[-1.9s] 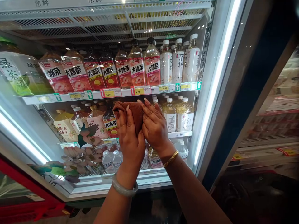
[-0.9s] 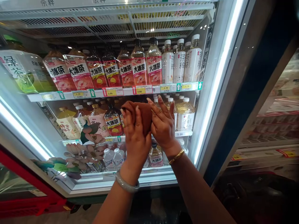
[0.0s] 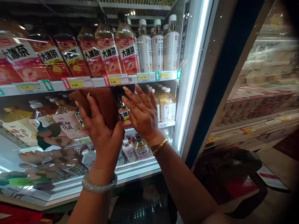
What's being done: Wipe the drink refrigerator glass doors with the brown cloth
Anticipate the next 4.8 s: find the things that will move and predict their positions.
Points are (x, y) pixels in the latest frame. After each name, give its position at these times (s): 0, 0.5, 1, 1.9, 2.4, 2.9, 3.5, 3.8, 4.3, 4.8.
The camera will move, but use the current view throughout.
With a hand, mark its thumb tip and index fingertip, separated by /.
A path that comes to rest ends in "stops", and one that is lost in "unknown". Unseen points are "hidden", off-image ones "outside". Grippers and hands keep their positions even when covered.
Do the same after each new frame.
brown cloth: (99, 106) (99, 102) (100, 103) (101, 105) (105, 104) (128, 98) (141, 97) (141, 104) (146, 105) (146, 107)
right hand: (132, 107)/(121, 98) (133, 107)/(121, 98) (142, 114)/(144, 119) (134, 108)/(122, 99) (135, 109)/(122, 101) (132, 108)/(136, 80) (145, 106)/(137, 88) (141, 109)/(131, 105) (152, 109)/(141, 108) (150, 109)/(140, 110)

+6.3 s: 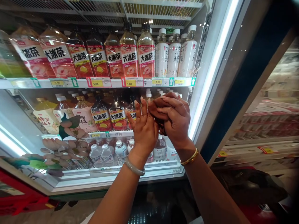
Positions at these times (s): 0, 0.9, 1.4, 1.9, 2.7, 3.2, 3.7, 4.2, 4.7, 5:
brown cloth: (164, 110) (175, 108) (176, 106) (179, 111) (185, 114) (182, 118) (182, 125) (183, 125) (183, 128) (178, 126)
left hand: (154, 120)/(150, 102) (157, 120)/(154, 103) (160, 119)/(157, 102) (166, 121)/(164, 104) (166, 121)/(164, 104) (166, 122)/(165, 105) (167, 128)/(167, 112) (167, 129)/(167, 114) (167, 130)/(168, 115) (167, 131)/(167, 116)
right hand: (165, 110)/(156, 111) (180, 112)/(169, 105) (178, 118)/(174, 101) (182, 121)/(176, 106) (187, 122)/(182, 109) (183, 125)/(179, 115) (182, 131)/(180, 120) (184, 130)/(183, 118) (183, 135)/(180, 125) (178, 135)/(174, 124)

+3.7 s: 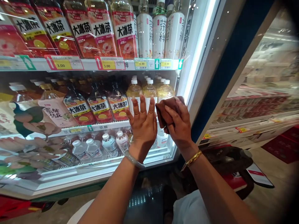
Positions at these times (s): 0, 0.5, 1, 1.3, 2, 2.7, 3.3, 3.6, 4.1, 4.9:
brown cloth: (169, 111) (170, 111) (170, 114) (165, 112) (171, 114) (160, 110) (154, 118) (157, 115) (151, 117) (132, 116)
left hand: (154, 116)/(152, 98) (155, 117)/(153, 100) (154, 117)/(153, 101) (154, 119)/(153, 102) (152, 120)/(151, 103) (149, 122)/(148, 105) (145, 125)/(142, 108) (145, 124)/(141, 108) (135, 123)/(128, 107) (126, 125)/(120, 108)
right hand: (170, 117)/(166, 106) (172, 116)/(169, 103) (171, 121)/(167, 111) (166, 122)/(161, 110) (170, 120)/(166, 109) (162, 120)/(157, 106) (155, 127)/(149, 115) (158, 123)/(153, 109) (154, 125)/(147, 112) (134, 127)/(125, 113)

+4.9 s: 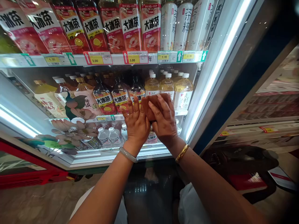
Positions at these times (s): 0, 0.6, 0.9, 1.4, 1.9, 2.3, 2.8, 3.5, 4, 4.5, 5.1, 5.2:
brown cloth: (155, 106) (153, 107) (160, 106) (155, 108) (145, 113) (138, 110) (137, 106) (133, 114) (133, 110) (132, 108) (128, 113) (128, 116)
left hand: (147, 115)/(143, 98) (146, 116)/(142, 99) (146, 116)/(143, 99) (143, 117)/(139, 100) (139, 118)/(133, 101) (133, 119)/(129, 102) (132, 120)/(127, 103) (129, 118)/(121, 102) (128, 119)/(119, 103) (125, 119)/(116, 102) (122, 119)/(114, 102) (122, 118)/(114, 102)
right hand: (155, 117)/(150, 103) (155, 118)/(150, 104) (162, 115)/(157, 101) (157, 117)/(152, 103) (150, 120)/(143, 108) (142, 120)/(134, 107) (139, 117)/(134, 102) (139, 123)/(130, 109) (137, 121)/(128, 107) (134, 120)/(124, 106) (132, 122)/(120, 111) (132, 124)/(120, 113)

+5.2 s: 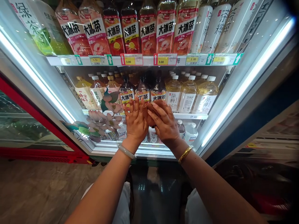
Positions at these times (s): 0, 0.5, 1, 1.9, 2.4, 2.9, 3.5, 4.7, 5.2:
brown cloth: (153, 113) (153, 109) (148, 106) (144, 107) (142, 108) (142, 113) (139, 111) (128, 108) (142, 109)
left hand: (146, 115)/(142, 99) (144, 115)/(141, 99) (143, 116)/(139, 99) (136, 114)/(131, 98) (134, 114)/(127, 98) (136, 116)/(128, 100) (130, 115)/(123, 98) (122, 115)/(114, 98) (133, 117)/(125, 101)
right hand: (156, 121)/(148, 110) (154, 118)/(146, 106) (150, 115)/(143, 103) (147, 115)/(139, 104) (145, 116)/(136, 105) (146, 119)/(136, 109) (143, 119)/(133, 108) (128, 117)/(122, 106) (142, 119)/(135, 108)

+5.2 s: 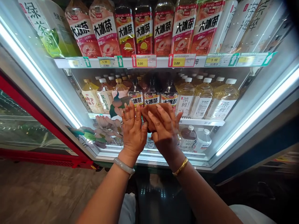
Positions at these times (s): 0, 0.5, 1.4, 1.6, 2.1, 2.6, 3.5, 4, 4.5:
brown cloth: (156, 116) (168, 114) (176, 116) (190, 112) (197, 117) (191, 121) (195, 113) (206, 110) (213, 111)
left hand: (145, 124)/(137, 107) (159, 127)/(152, 108) (169, 122)/(165, 103) (172, 123)/(172, 105) (174, 121)/(173, 102) (174, 120)/(174, 101) (180, 122)/(181, 104) (183, 122)/(183, 105) (183, 123)/(185, 104)
right hand: (155, 126)/(149, 115) (168, 125)/(163, 112) (175, 127)/(172, 115) (185, 124)/(188, 110) (192, 126)/(198, 113) (190, 128)/(191, 117) (193, 125)/(199, 110) (198, 122)/(208, 106) (207, 121)/(212, 106)

